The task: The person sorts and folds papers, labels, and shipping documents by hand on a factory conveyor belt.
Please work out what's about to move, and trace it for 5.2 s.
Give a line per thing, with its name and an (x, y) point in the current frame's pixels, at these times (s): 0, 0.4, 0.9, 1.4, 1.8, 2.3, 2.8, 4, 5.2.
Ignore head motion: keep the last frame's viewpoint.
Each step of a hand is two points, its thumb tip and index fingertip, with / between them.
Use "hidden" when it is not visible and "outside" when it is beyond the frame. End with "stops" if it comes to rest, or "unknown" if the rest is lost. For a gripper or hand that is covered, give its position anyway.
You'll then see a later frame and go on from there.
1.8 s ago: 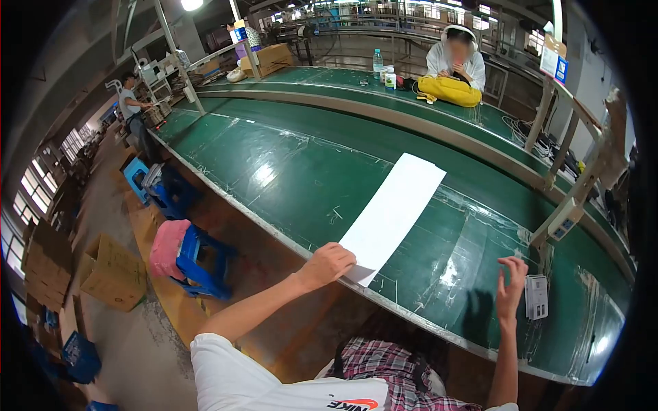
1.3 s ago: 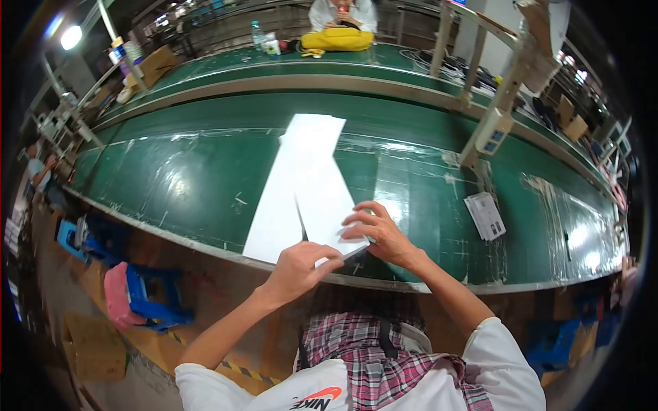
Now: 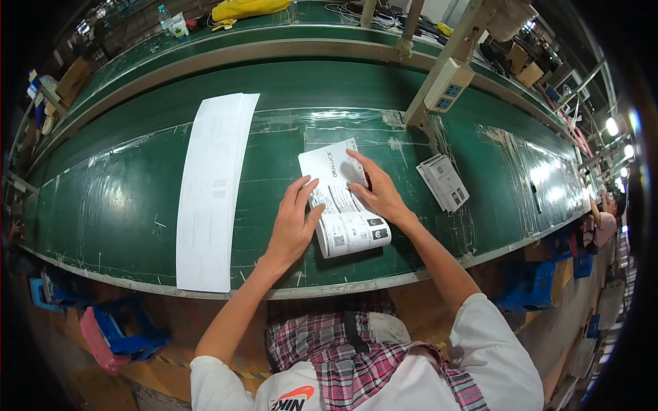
left hand: (320, 207)/(314, 183) (321, 206)/(317, 188) (321, 208)/(316, 191) (348, 220)/(345, 200) (367, 252)/(362, 226) (369, 265)/(361, 228) (371, 285)/(373, 244) (335, 306)/(315, 269) (335, 277)/(340, 262)
right hand: (351, 187)/(351, 151) (351, 190)/(346, 166) (350, 190)/(345, 167) (350, 190)/(345, 167) (350, 190)/(344, 168) (348, 190)/(344, 169) (348, 190)/(345, 170) (352, 202)/(347, 191) (379, 260)/(372, 248)

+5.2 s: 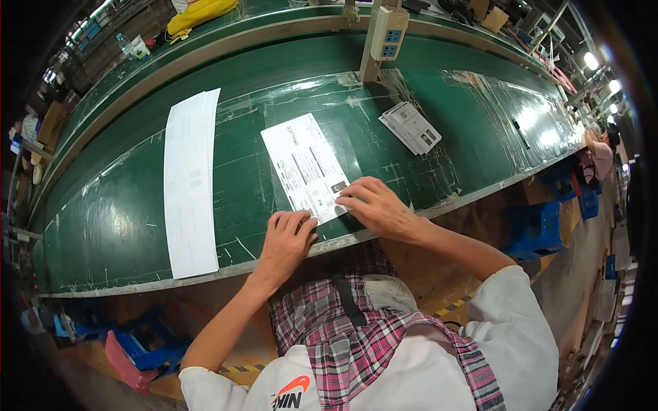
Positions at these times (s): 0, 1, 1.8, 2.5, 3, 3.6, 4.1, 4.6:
white printed instruction sheet: (306, 171) (306, 166) (308, 168) (319, 178) (320, 188) (321, 197) stops
left hand: (313, 237)/(314, 221) (283, 176)/(282, 168) (274, 142)/(262, 133) (289, 141)/(287, 127) (327, 207)/(319, 187) (300, 219)/(291, 197) (300, 211)/(298, 187) (302, 209)/(302, 184)
right hand: (353, 213)/(342, 201) (331, 158)/(324, 152) (322, 155)/(314, 150) (323, 133)/(316, 118) (334, 158)/(327, 154) (340, 178)/(329, 175) stops

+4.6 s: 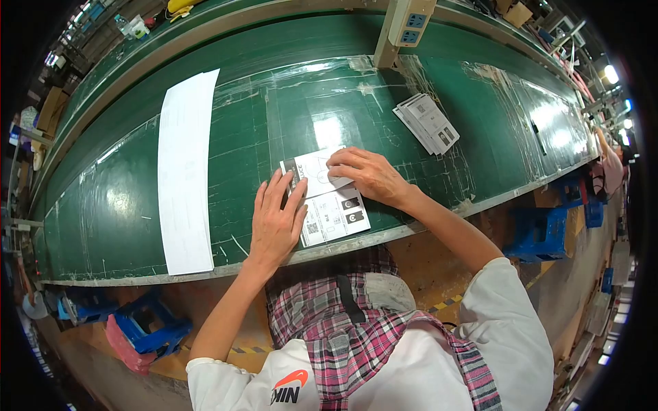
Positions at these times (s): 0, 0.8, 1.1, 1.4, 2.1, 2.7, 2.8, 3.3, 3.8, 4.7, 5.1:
white printed instruction sheet: (326, 198) (329, 195) (329, 195) (329, 195) (326, 196) (325, 197) (324, 197) (326, 197) (326, 188) (306, 147) (312, 160)
left hand: (303, 209)/(304, 182) (319, 211)/(325, 187) (319, 211)/(324, 187) (318, 210)/(324, 186) (331, 199)/(324, 166) (292, 197)/(297, 174) (291, 195)/(296, 174) (302, 171)/(291, 163) (306, 157)/(300, 155) (290, 168)/(293, 161) (291, 170)/(298, 171)
right hand: (347, 178)/(335, 174) (359, 170)/(353, 154) (352, 171)/(348, 159) (352, 169)/(344, 157) (351, 169)/(338, 150) (351, 170)/(338, 150) (351, 170)/(338, 150) (349, 170)/(337, 150) (335, 146)/(334, 148) (361, 122)/(342, 133) (335, 151)/(328, 148)

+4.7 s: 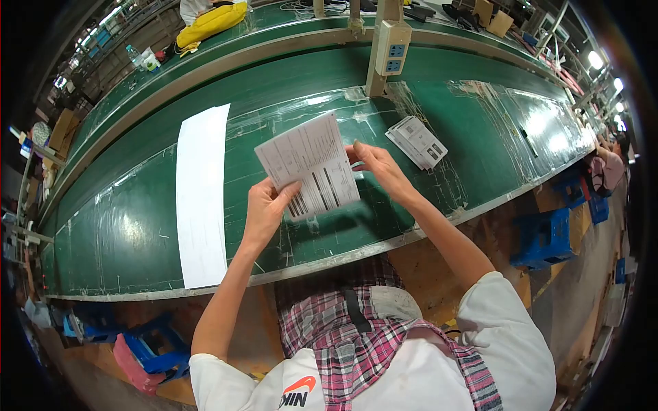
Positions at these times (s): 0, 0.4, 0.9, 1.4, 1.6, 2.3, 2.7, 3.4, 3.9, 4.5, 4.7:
white printed instruction sheet: (309, 169) (315, 181) (318, 184) (330, 208) (339, 213) (326, 216) (327, 218) (332, 228) (346, 228) (345, 221) (345, 217)
left hand: (297, 187)/(299, 181) (297, 190)/(303, 191) (301, 192)/(306, 189) (298, 207)/(312, 201) (293, 202)/(305, 187) (316, 214)/(319, 201) unknown
right hand: (353, 145)/(340, 156) (334, 171)/(329, 170) (340, 178)/(333, 177) (351, 186)/(340, 187) (360, 186)/(348, 192) (349, 197)/(339, 175) (346, 200)/(338, 186) (342, 203)/(334, 186) (340, 190)/(334, 193) (343, 184)/(341, 187) (349, 184)/(348, 187)

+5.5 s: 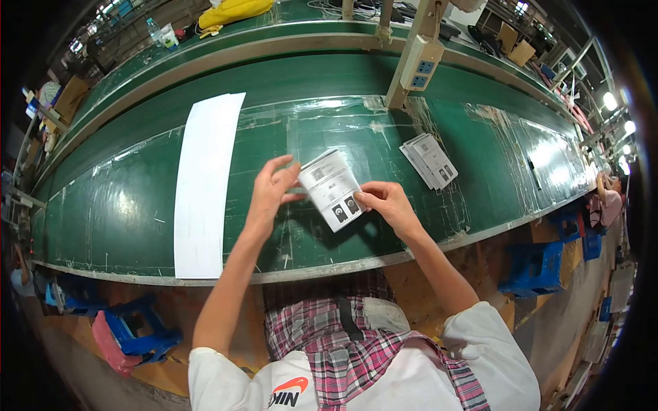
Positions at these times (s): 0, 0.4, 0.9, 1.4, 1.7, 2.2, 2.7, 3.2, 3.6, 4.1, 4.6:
white printed instruction sheet: (333, 190) (327, 198) (334, 204) (345, 214) (343, 210) (333, 212) (339, 202) (346, 197) (341, 199) (352, 195) (431, 160)
left hand: (302, 169)/(299, 165) (317, 187)/(319, 185) (322, 196)/(326, 193) (330, 203)/(333, 200) (327, 195)/(324, 184) (319, 176)/(318, 179) (315, 192)/(312, 182) (331, 206)/(328, 189) (343, 240)/(342, 205) (344, 236)/(343, 200) (423, 201)/(430, 168)
right hand: (355, 195)/(350, 197) (352, 192)/(344, 190) (348, 178)/(342, 181) (352, 176)/(346, 180) (353, 194)/(350, 196) (357, 207)/(355, 210) (365, 202)/(360, 205) (360, 194)/(358, 189) (360, 197)/(361, 182) (370, 194)/(368, 175) (448, 162)/(446, 149)

